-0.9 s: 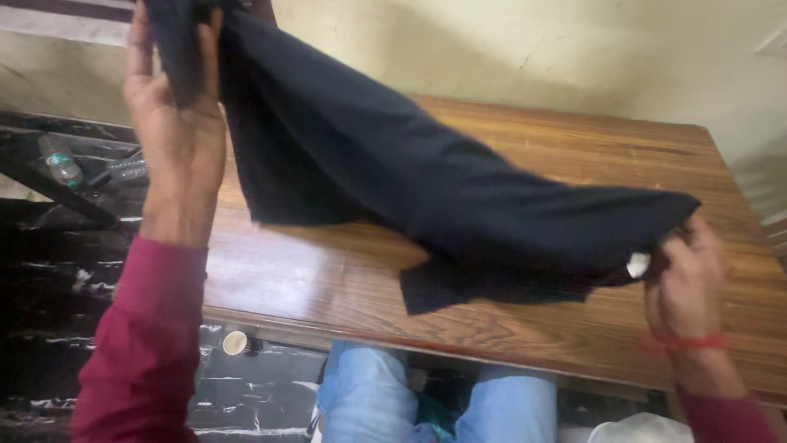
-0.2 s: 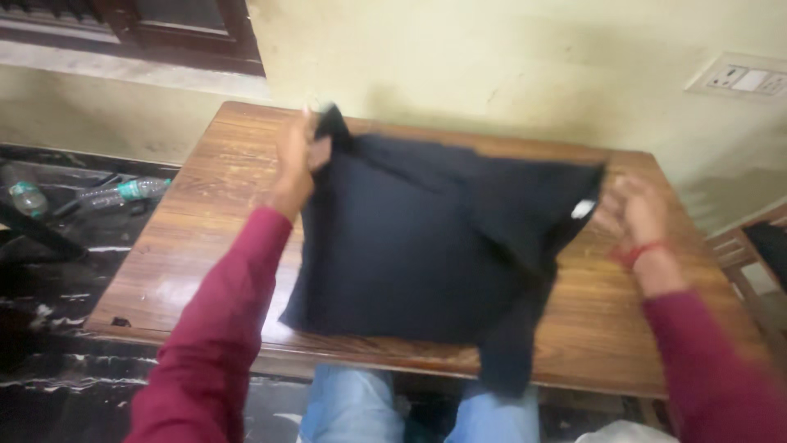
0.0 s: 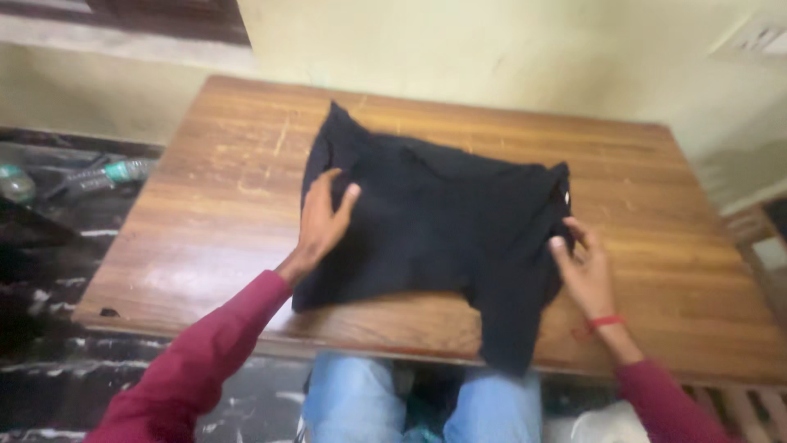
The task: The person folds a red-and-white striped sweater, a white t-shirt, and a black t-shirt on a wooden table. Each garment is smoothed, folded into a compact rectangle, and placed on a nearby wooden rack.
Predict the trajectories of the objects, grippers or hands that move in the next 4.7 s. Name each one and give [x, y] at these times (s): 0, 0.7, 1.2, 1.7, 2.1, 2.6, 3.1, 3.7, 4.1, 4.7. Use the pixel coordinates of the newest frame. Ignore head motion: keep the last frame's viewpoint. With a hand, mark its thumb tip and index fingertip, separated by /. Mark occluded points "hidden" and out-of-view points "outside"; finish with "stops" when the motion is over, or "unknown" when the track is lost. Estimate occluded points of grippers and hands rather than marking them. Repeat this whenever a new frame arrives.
black t-shirt: [433, 225] [432, 203] [429, 200] [430, 207] [429, 210] [432, 215] [432, 202] [431, 210] [431, 226] [431, 234]
left hand: [351, 190]/[334, 171] [374, 226]/[362, 188] [362, 260]/[354, 215] [357, 266]/[351, 220] [352, 269]/[347, 223] [341, 271]/[340, 223] [360, 299]/[364, 244] [352, 309]/[360, 253] [341, 312]/[353, 263] [336, 314]/[350, 268]
right hand: [558, 242]/[572, 219] [521, 227]/[539, 199] [545, 287]/[563, 283] [568, 281]/[579, 270] [573, 272]/[578, 256] [592, 286]/[596, 256] [543, 318]/[545, 309] [531, 284]/[533, 261] [525, 295]/[536, 255] [529, 290]/[537, 263]

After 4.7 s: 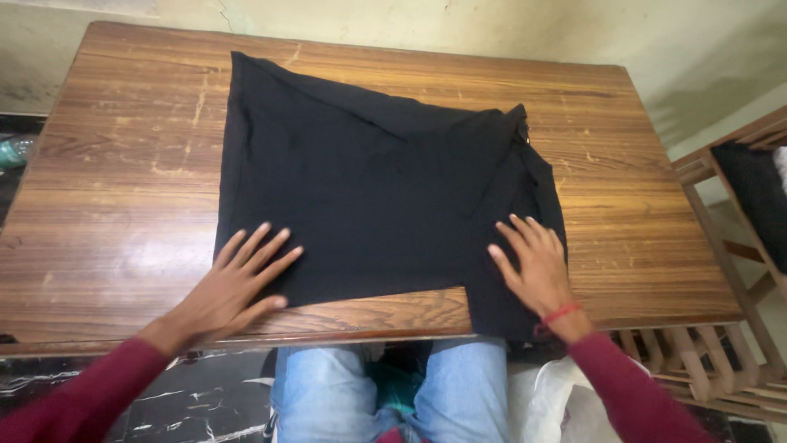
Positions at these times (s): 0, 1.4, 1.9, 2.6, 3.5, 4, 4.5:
black t-shirt: [384, 199] [390, 189] [396, 188] [389, 189] stops
left hand: [286, 299]/[296, 246] [343, 263]/[344, 212] [296, 261]/[295, 212] [272, 251]/[253, 201] [248, 237]/[217, 198] [248, 237]/[219, 197] [249, 230]/[221, 189]
right hand: [489, 250]/[496, 220] [448, 214]/[467, 180] [515, 216]/[534, 185] [515, 221]/[532, 189] [512, 227]/[526, 194] [510, 229]/[524, 195] [508, 221]/[522, 188]

